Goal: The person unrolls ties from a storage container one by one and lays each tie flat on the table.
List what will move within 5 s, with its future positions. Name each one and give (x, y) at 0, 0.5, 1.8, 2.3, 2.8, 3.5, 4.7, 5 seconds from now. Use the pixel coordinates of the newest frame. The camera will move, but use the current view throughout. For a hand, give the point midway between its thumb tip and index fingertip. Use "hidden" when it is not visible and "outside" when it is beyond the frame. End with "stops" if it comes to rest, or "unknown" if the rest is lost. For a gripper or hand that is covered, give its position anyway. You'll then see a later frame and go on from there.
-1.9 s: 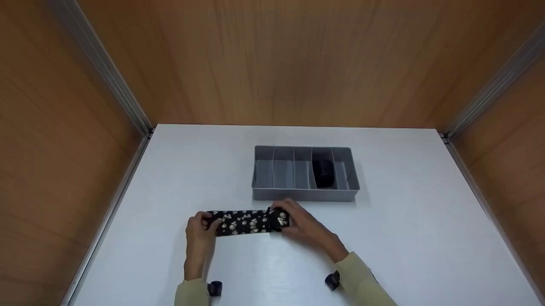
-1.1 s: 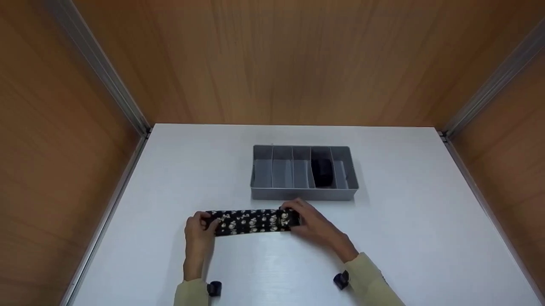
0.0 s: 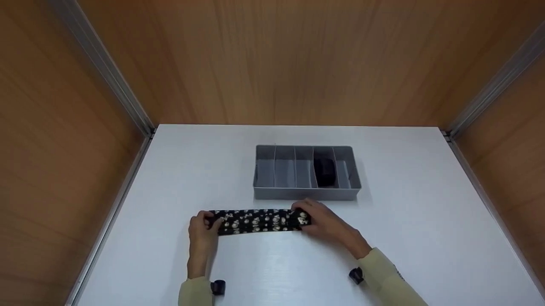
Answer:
black floral tie: (260, 221) (262, 221) (267, 220) (270, 220) (272, 221) (276, 220) (282, 220) (283, 220)
right hand: (292, 219) (298, 219) (309, 219) (314, 219) (320, 219) (329, 218) (342, 220) (345, 218)

